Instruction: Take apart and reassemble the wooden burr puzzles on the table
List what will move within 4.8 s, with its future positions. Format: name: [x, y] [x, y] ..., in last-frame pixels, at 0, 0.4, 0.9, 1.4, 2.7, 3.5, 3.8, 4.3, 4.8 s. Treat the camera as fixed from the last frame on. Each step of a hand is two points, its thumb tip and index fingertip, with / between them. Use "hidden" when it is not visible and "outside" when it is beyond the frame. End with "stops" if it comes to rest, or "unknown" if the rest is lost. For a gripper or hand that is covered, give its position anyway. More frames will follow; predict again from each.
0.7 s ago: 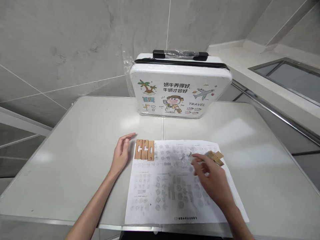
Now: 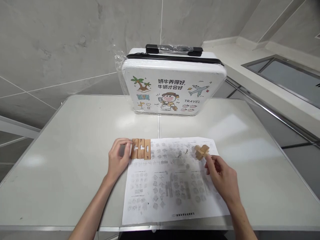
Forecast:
light wooden notched block: [202, 152] [167, 168] [167, 181] [167, 178] [143, 167] [140, 193] [140, 196] [144, 196] [133, 178]
light wooden notched block: [202, 152] [167, 168] [168, 180] [165, 178] [147, 196] [147, 196] [147, 196] [149, 196] [138, 175]
light wooden notched block: [202, 153] [169, 169] [170, 180] [172, 178] [178, 166] [164, 191] [159, 196] [155, 194] [143, 172]
left hand: [130, 144]/[132, 145] [172, 183]/[172, 158] [173, 203]/[172, 169] [174, 197]/[171, 165] [149, 177]/[143, 156] [142, 208]/[147, 184] [149, 213]/[155, 184] [156, 206]/[159, 182] [144, 178]/[139, 163]
right hand: [206, 157]/[206, 163] [175, 175]/[170, 175] [170, 187]/[168, 183] [172, 185]/[171, 184] [182, 173]/[181, 168] [168, 195]/[171, 198] [160, 202]/[165, 205] [157, 205]/[158, 198] [178, 191]/[175, 190]

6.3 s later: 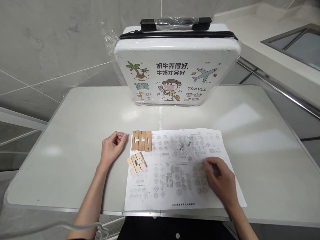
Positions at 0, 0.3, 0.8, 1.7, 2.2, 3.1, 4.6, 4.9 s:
dark wooden C-notched slat: [135, 141] [135, 141] [135, 138] [175, 145] [175, 142] [170, 147] stops
dark wooden notched slat marked 3: [142, 141] [142, 141] [142, 138] [179, 152] [181, 150] [175, 172] [178, 177] [169, 167]
dark wooden slat with closed slot: [149, 141] [149, 141] [148, 141] [184, 157] [189, 159] [189, 173] [172, 180] [164, 172]
left hand: [126, 136]/[125, 140] [128, 136]/[126, 140] [150, 153]/[148, 138] [178, 162]/[180, 149] [180, 155]/[177, 155] [169, 170]/[164, 180] [168, 174]/[167, 180] [159, 171]/[163, 174]
right hand: [206, 163]/[204, 164] [206, 163]/[204, 164] [206, 163]/[205, 164] [203, 164]/[203, 158] [186, 167]/[194, 150] [190, 191]/[188, 158] [174, 200]/[175, 159] [181, 163]/[181, 148]

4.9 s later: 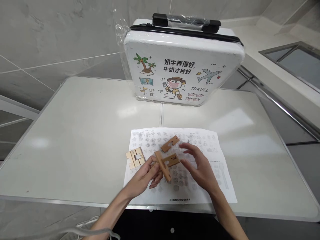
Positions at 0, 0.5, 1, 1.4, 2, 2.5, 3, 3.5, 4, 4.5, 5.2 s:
dark wooden C-notched slat: [170, 143] [172, 144] [172, 159] [173, 159] [173, 165] [175, 165] [188, 157] [214, 142] [214, 138] stops
dark wooden notched slat marked 3: [168, 162] [159, 154] [159, 147] [159, 148] [169, 154] [175, 158] [189, 151] [214, 140] [214, 135] stops
dark wooden slat with closed slot: [163, 167] [157, 159] [157, 153] [158, 154] [165, 160] [174, 161] [189, 155] [213, 142] [214, 138] stops
left hand: [160, 164]/[162, 168] [156, 161]/[160, 158] [159, 157]/[161, 156] [158, 157]/[161, 155] [167, 163]/[168, 161] [171, 170]/[173, 169] [178, 175]/[179, 174] [175, 176]/[178, 176] [175, 176]/[177, 176] [171, 177]/[174, 179] [145, 166]/[137, 148]
right hand: [181, 158]/[181, 144] [168, 151]/[175, 136] [169, 175]/[177, 149] [169, 174]/[177, 151] [172, 176]/[175, 152] [174, 173]/[177, 155] [190, 163]/[193, 149] [208, 147]/[218, 139] [209, 142]/[218, 135] [220, 158]/[218, 159] [194, 164]/[192, 166]

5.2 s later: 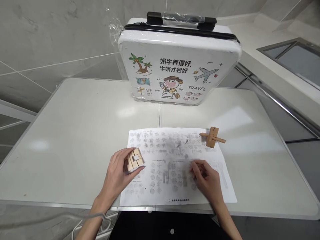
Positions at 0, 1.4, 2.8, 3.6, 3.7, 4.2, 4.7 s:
light wooden notched block: [130, 162] [165, 160] [155, 154] [158, 158] [159, 159] [161, 161] [163, 160]
light wooden notched block: [134, 160] [171, 158] [171, 158] hidden hidden hidden hidden
light wooden notched block: [139, 157] [178, 161] [177, 158] [174, 156] [173, 156] [167, 165] [167, 164]
left hand: [143, 167]/[135, 149] [170, 172]/[171, 152] [158, 160]/[161, 144] [155, 161]/[160, 151] [157, 162]/[159, 152] [160, 162]/[163, 157] [160, 161]/[165, 154]
right hand: [193, 164]/[191, 167] [186, 168]/[185, 159] [167, 158]/[173, 155] [177, 153]/[175, 148] [176, 155]/[173, 148] [172, 159]/[171, 158] [172, 155]/[168, 158]

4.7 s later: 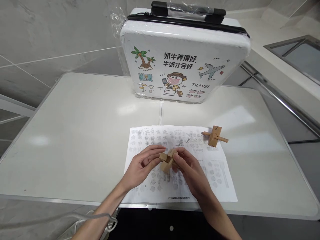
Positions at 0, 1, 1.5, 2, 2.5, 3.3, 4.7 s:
light wooden notched block: [165, 158] [169, 156] [167, 157] [166, 158] [163, 161] [166, 160] [164, 170]
light wooden notched block: hidden hidden [180, 161] [178, 156] [176, 156] [169, 159] [164, 169]
light wooden notched block: [169, 162] [173, 154] [166, 153] [164, 154] [163, 154] [166, 157] [165, 170]
left hand: [161, 159]/[167, 152] [171, 159]/[170, 155] [164, 156]/[164, 153] [163, 156]/[162, 154] [159, 156]/[159, 150] [167, 164]/[167, 151] [166, 185]/[170, 156]
right hand: [174, 153]/[170, 156] [175, 153]/[173, 152] [181, 168]/[183, 162] [177, 157]/[176, 151] [174, 158]/[180, 157] [170, 164]/[171, 164] [171, 166]/[170, 178]

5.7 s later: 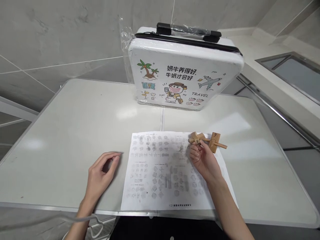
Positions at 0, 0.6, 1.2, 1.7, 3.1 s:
left hand: [119, 158]/[121, 157] [116, 167]/[118, 164] [117, 168]/[118, 165] [115, 167]/[117, 166] [116, 169]/[115, 168]
right hand: [199, 138]/[197, 146] [199, 148]/[197, 155] [194, 182]/[191, 187] [192, 182]/[189, 186] [195, 183]/[191, 186]

